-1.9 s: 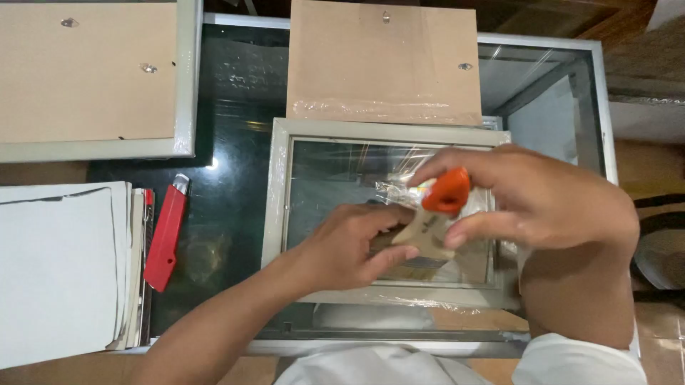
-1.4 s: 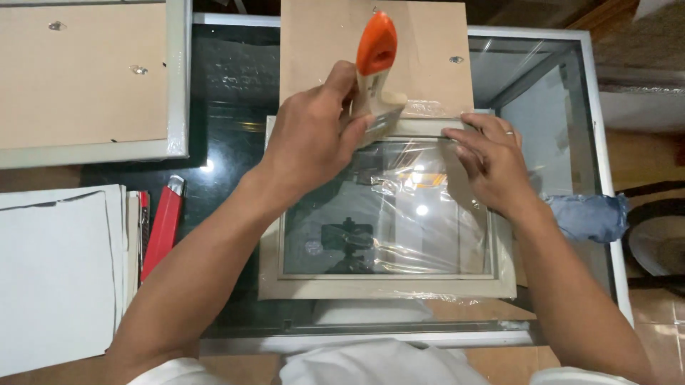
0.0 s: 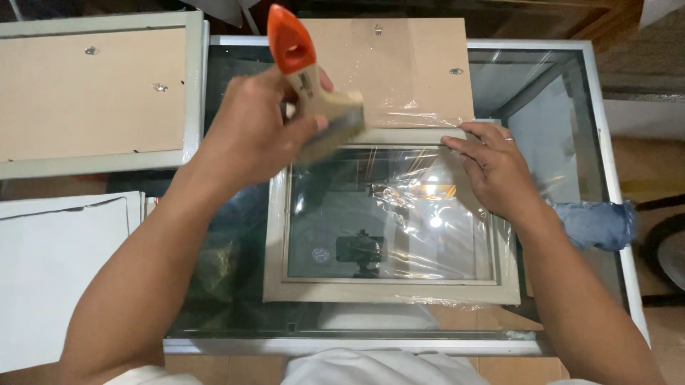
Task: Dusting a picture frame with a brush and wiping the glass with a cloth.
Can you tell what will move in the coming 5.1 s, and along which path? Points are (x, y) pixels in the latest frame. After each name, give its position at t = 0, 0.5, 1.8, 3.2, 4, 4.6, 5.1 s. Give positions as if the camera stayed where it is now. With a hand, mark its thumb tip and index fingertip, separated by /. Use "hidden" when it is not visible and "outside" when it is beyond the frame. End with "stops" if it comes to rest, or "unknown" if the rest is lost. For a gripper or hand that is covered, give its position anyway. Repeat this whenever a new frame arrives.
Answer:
wooden paintbrush with orange handle tip: (314, 96) (297, 90) (346, 70) (449, 184) (514, 197) (457, 143) (224, 161)
left hand: (315, 122)/(326, 89) (281, 102)/(289, 67) (346, 95)/(343, 63) (436, 210)/(433, 195) (490, 213)/(501, 202) (466, 169)/(452, 148) (252, 168)/(235, 141)
right hand: (466, 159)/(446, 141) (470, 162)/(447, 145) (463, 157)/(444, 144) (464, 162)/(456, 155) (574, 124)/(512, 97) (542, 136)/(503, 99) (504, 138)/(488, 101)

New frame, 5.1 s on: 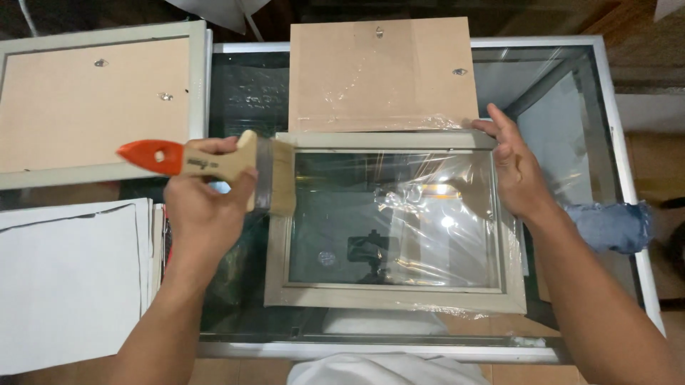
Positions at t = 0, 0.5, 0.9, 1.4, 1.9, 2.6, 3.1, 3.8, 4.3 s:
wooden paintbrush with orange handle tip: (223, 167) (395, 188) (409, 194) (205, 237) (417, 269) (226, 250) (291, 210) (347, 157) (390, 211)
left hand: (251, 173)/(234, 147) (423, 200)/(411, 183) (423, 206)/(423, 191) (232, 234)/(220, 228) (431, 279)/(422, 266) (256, 258)/(248, 240) (299, 222)/(306, 207) (352, 169)/(359, 159) (390, 229)/(399, 220)
right hand: (504, 140)/(490, 102) (528, 137)/(492, 99) (518, 142)/(491, 104) (509, 143)/(491, 109) (506, 146)/(488, 111) (501, 145)/(490, 108) stops

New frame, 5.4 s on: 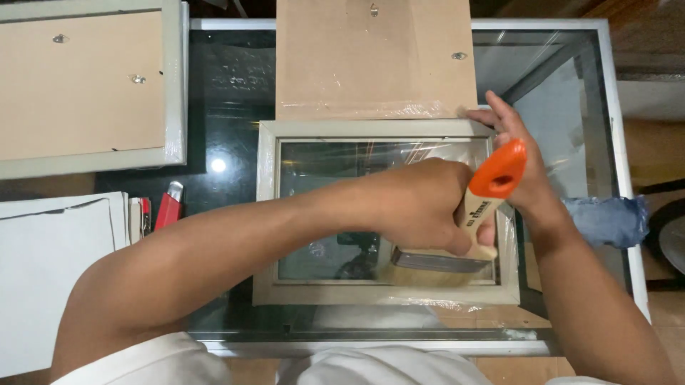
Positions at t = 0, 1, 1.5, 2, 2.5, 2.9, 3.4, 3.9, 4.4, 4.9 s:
wooden paintbrush with orange handle tip: (466, 227) (490, 97) (291, 141) (315, 174) (445, 111) (478, 140) (443, 164) (372, 241) (600, 230) (312, 241)
left hand: (464, 248)/(473, 246) (503, 103)/(510, 74) (306, 148)/(307, 131) (346, 202)/(316, 165) (282, 105)/(279, 104) (275, 98)/(273, 103) (277, 95)/(275, 105) (278, 95)/(271, 108) (278, 92)/(272, 107) (265, 82)/(269, 108)
right hand: (494, 136)/(488, 97) (593, 107)/(530, 70) (521, 120)/(513, 86) (323, 215)/(322, 193) (431, 119)/(434, 103) (463, 132)/(466, 131) (416, 170)/(416, 146) (346, 249)/(338, 217) (579, 224)/(581, 192) (320, 264)/(306, 250)

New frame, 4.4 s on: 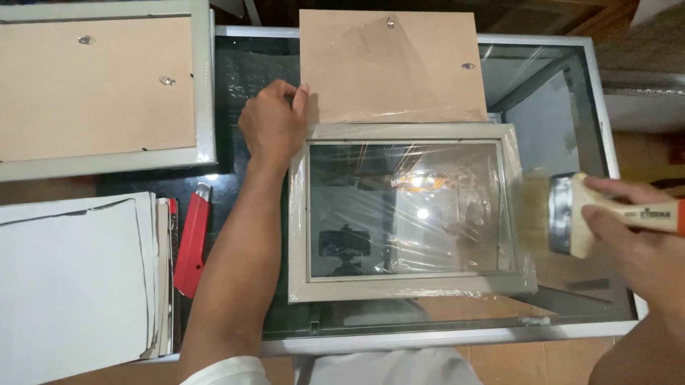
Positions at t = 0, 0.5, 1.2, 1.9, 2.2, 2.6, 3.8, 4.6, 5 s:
wooden paintbrush with orange handle tip: (615, 215) (356, 230) (388, 171) (449, 102) (469, 243) (528, 122) (514, 134) (484, 106) (473, 249)
left hand: (302, 89)/(294, 104) (293, 78)/(292, 105) stops
right hand: (596, 210)/(596, 181) (366, 252)/(349, 239) (398, 182)/(384, 171) (445, 123)/(438, 98) (473, 257)/(455, 249) (517, 147)/(501, 118) (558, 118)/(552, 101) (506, 108)/(514, 76) (503, 237)/(481, 228)

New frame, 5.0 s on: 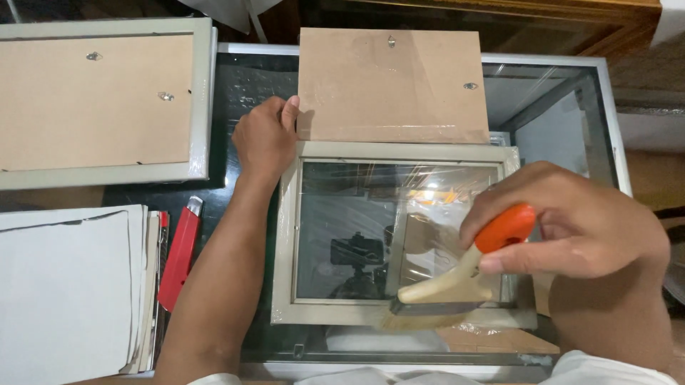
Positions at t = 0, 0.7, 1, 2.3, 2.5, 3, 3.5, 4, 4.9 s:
wooden paintbrush with orange handle tip: (460, 278) (412, 262) (387, 143) (389, 193) (397, 245) (419, 198) (436, 173) (474, 190) (525, 275)
right hand: (489, 268)/(469, 256) (457, 252)/(439, 232) (420, 169)/(417, 138) (423, 225)/(412, 203) (421, 280)/(406, 270) (450, 228)/(434, 210) (457, 203)/(452, 179) (519, 217)/(504, 190) (559, 309)/(546, 293)

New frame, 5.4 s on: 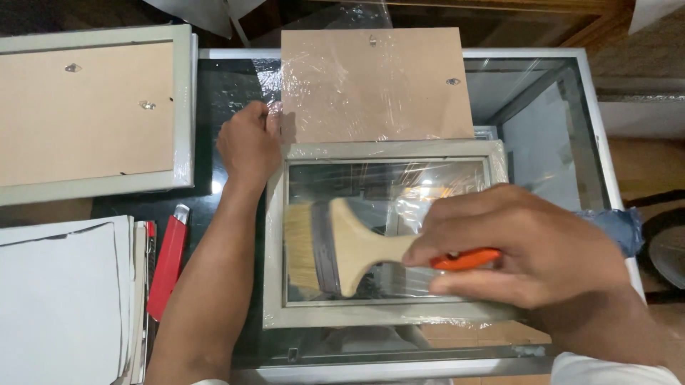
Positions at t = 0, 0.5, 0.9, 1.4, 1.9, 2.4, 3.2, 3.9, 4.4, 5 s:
wooden paintbrush with orange handle tip: (385, 250) (393, 250) (569, 217) (344, 195) (521, 175) (474, 156) (564, 198) (495, 243) (545, 149) (469, 125)
left hand: (271, 118)/(270, 124) (273, 110)/(269, 127) (273, 108)/(269, 126) (273, 106)/(268, 125) (271, 107)/(272, 125) (273, 107)/(270, 123) (274, 105)/(272, 123) stops
right hand: (434, 288)/(414, 269) (438, 260)/(428, 254) (617, 228)/(598, 210) (381, 217)/(368, 191) (577, 182)/(560, 164) (530, 191)/(522, 152) (569, 213)/(565, 201) (530, 258)/(514, 266) (565, 163)/(549, 149) (478, 131)/(481, 119)

